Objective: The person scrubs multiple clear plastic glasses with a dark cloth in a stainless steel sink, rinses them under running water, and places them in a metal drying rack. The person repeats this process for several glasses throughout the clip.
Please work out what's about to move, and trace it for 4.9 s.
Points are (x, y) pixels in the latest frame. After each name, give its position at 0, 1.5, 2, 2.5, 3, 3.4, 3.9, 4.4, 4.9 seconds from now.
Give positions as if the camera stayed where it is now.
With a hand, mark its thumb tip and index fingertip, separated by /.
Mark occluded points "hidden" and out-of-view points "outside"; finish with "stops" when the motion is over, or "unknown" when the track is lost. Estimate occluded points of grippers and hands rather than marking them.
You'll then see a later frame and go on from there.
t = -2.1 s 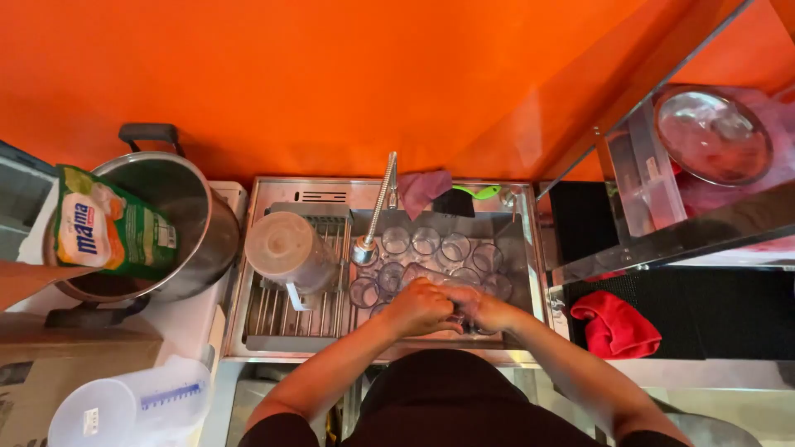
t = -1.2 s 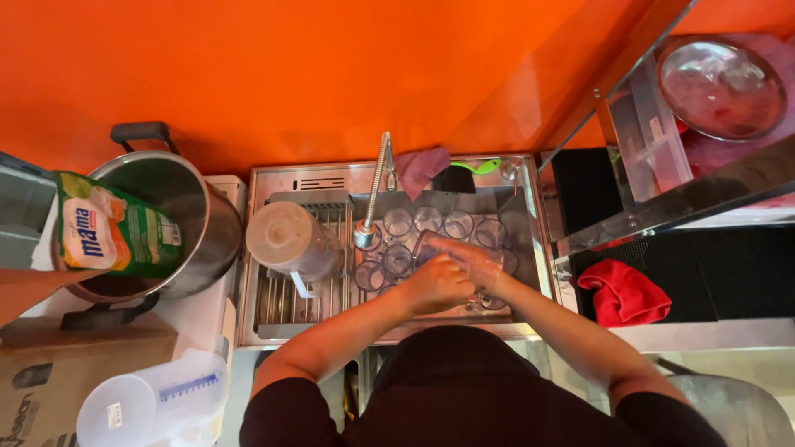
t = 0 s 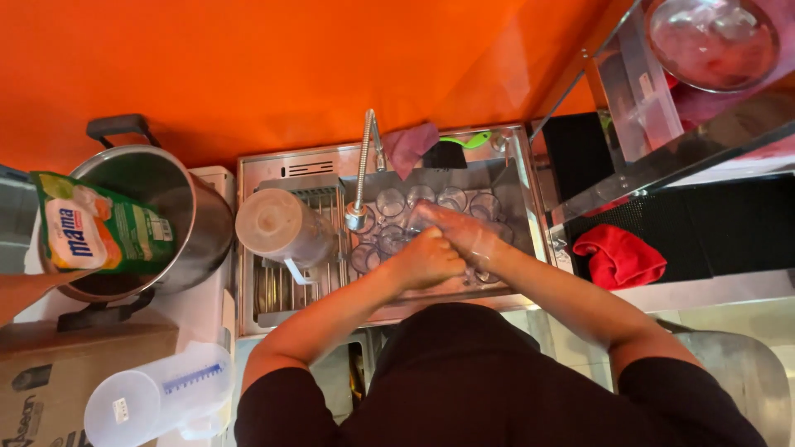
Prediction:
dark cloth: (429, 220) (482, 193) (470, 199) (493, 180) (469, 219) (459, 214) (479, 238) (462, 261) (500, 256)
clear plastic mug: (447, 230) (459, 192) (461, 177) (474, 210) (464, 229) (478, 244) (466, 256) (455, 280) (465, 270)
left hand: (473, 262)/(457, 268) (453, 202)/(458, 214) (439, 176)/(455, 196) (433, 173)/(437, 204) (440, 179)/(446, 202) (452, 216)/(444, 227) (459, 235)/(444, 235) (410, 272)/(406, 269) (395, 285)/(390, 283)
right hand: (432, 225)/(420, 229) (473, 202)/(483, 191) (460, 201)/(464, 184) (505, 166)/(489, 161) (472, 201)/(461, 199) (462, 220)/(453, 212) (477, 256)/(480, 242) (463, 266)/(464, 261) (476, 252)/(476, 251)

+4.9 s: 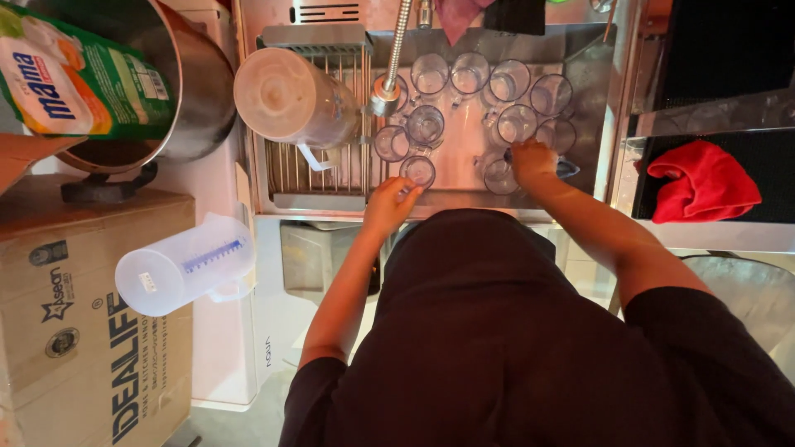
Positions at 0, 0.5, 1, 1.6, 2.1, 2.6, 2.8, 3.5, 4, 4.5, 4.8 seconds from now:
dark cloth: (547, 164) (472, 108) (466, 103) (491, 137) (522, 161) (516, 137) (504, 154) (469, 122) (473, 135) (488, 140) (475, 122)
clear plastic mug: (470, 72) (470, 72) (466, 77) (448, 111) (459, 123) (465, 133) (482, 141) (473, 134) (480, 152) (485, 151) (488, 145)
left hand: (419, 191)/(414, 188) (405, 201)/(400, 199) (403, 219)/(396, 219) (468, 151)/(457, 126) (493, 124)/(485, 122) (500, 129)/(488, 121) (502, 172)/(484, 157) (490, 165)/(468, 158) (489, 183)/(471, 172) (491, 184)/(482, 177) (492, 177)/(483, 176)
right hand: (520, 155)/(520, 153) (467, 121)/(473, 83) (470, 106)/(473, 96) (477, 137)/(484, 117) (511, 147)/(515, 132) (530, 139)/(522, 114) (512, 168)/(484, 139) (463, 164)/(460, 129) (485, 175)/(466, 152) (496, 154)/(477, 132) (481, 160)/(468, 134)

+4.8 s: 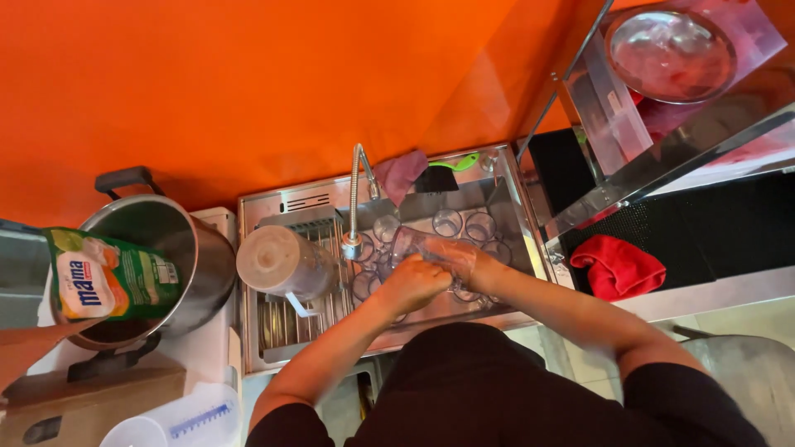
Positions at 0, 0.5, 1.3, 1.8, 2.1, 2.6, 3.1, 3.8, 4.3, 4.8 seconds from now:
dark cloth: (429, 250) (437, 261) (419, 251) (489, 252) (473, 211) (469, 204) (488, 189) (460, 272) (469, 234) (511, 222)
clear plastic mug: (431, 252) (424, 255) (439, 258) (428, 237) (437, 203) (446, 183) (454, 210) (465, 239) (461, 254) (476, 221)
left hand: (451, 285)/(443, 286) (440, 286)/(429, 285) (455, 288)/(447, 290) (447, 267)/(428, 265) (441, 215)/(439, 233) (425, 198)/(440, 210) (419, 191)/(421, 209) (432, 214)/(428, 228) (458, 234)/(438, 237) (472, 214)/(458, 196)
right hand: (441, 277)/(426, 260) (460, 284)/(439, 277) (434, 267)/(415, 247) (500, 254)/(482, 234) (459, 239)/(470, 217) (451, 211)/(464, 195) (487, 168)/(478, 161) (469, 219)/(440, 236) (468, 228)/(458, 222) (498, 224)/(497, 212)

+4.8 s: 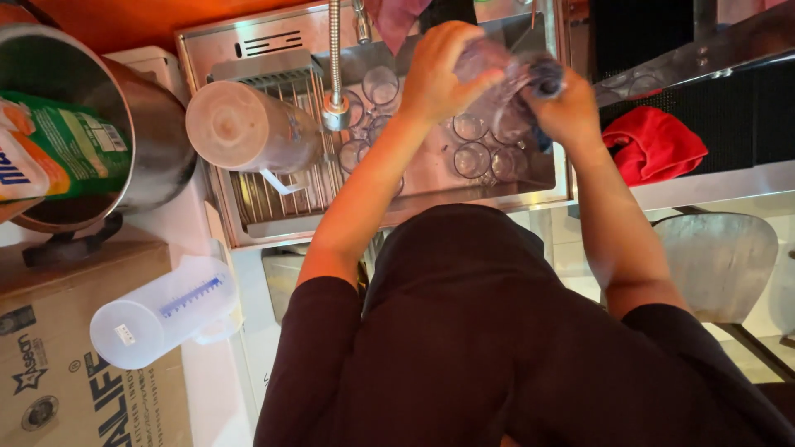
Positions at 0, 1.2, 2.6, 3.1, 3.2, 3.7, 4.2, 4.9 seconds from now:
dark cloth: (544, 87) (545, 48) (527, 36) (518, 56) (521, 72) (509, 141) (504, 139) (473, 126)
clear plastic mug: (499, 84) (516, 59) (507, 72) (509, 55) stops
clear plastic mug: (383, 132) (383, 132) (383, 132) (383, 132) (383, 132) (383, 132) (397, 124) (437, 132)
left hand: (498, 75)/(480, 45) (386, 175)/(379, 170) (395, 197)/(387, 188) (414, 178)/(408, 164) (409, 162)/(402, 147) (403, 141)/(402, 141) (402, 145)/(405, 140) (414, 108)/(418, 108)
right hand: (526, 90)/(528, 71) (548, 63)/(551, 49) (529, 52)/(527, 28) (527, 73)/(531, 51) (531, 84)/(531, 58) (517, 149)/(514, 123) (514, 146)/(505, 121) (468, 115)/(457, 122)

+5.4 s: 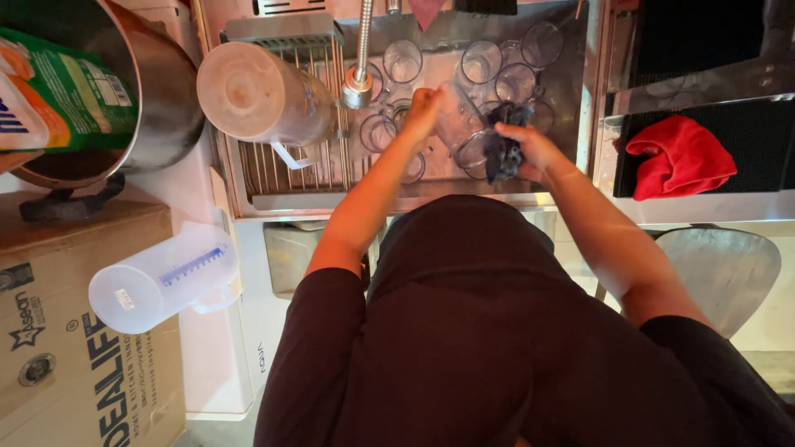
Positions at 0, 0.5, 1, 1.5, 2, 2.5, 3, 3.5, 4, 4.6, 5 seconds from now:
dark cloth: (504, 143) (495, 131) (499, 120) (482, 124) (508, 129) (499, 132) (488, 138) (461, 122) (482, 132) (492, 145) (481, 126)
clear plastic mug: (460, 127) (449, 123) (468, 96) (455, 103) (450, 128) (459, 138) (462, 139) (459, 134) (491, 121) (482, 128) (499, 131)
left hand: (443, 90)/(436, 93) (450, 86)/(440, 73) (477, 145)/(473, 113) (463, 139)/(457, 127) (458, 116)/(444, 128) (463, 130)/(437, 134) (485, 151)/(447, 148) (485, 176)/(457, 162) (457, 96)/(444, 72) (426, 98)/(427, 96) (458, 99)/(446, 73)
right hand: (494, 129)/(491, 126) (495, 113)/(489, 115) (479, 118)/(493, 107) (469, 131)/(475, 127) (515, 126)/(511, 107) (521, 166)/(507, 147) (484, 166)/(478, 171) (475, 168)/(473, 171) (483, 173)/(484, 176) (505, 188)/(512, 190) (488, 144)/(480, 136)

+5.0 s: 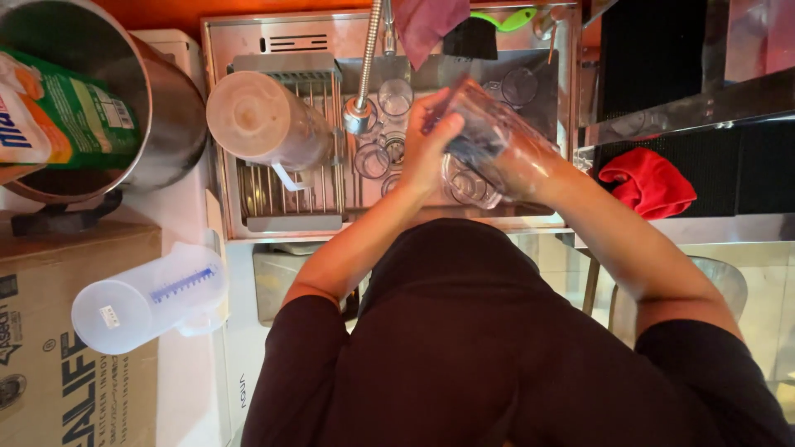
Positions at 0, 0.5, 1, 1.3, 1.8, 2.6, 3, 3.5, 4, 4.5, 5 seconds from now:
dark cloth: (475, 139) (466, 146) (483, 144) (467, 149) (471, 153) (502, 166) (543, 117) (514, 126) (529, 138) (525, 140) (473, 190)
clear plastic mug: (493, 139) (469, 121) (490, 130) (471, 124) (474, 128) (458, 168) (458, 119) (475, 107) (491, 123) (481, 133) (452, 142)
left hand: (455, 113)/(443, 91) (429, 112)/(427, 87) (452, 124)/(441, 86) (449, 106)/(432, 81) (449, 123)/(437, 77) (461, 114)/(460, 114) (445, 107)/(423, 128) (454, 112)/(466, 131) (447, 99)/(446, 131) (441, 77)/(436, 107) (422, 81)/(426, 104)
right hand: (481, 156)/(474, 148) (488, 166)/(468, 137) (493, 144)/(490, 121) (470, 139)/(462, 117) (444, 104)/(484, 64) (499, 189)/(500, 159) (526, 146)/(553, 121) (502, 136)/(507, 115) (533, 117)/(525, 86) (524, 145)/(519, 109) (490, 139)/(465, 137)

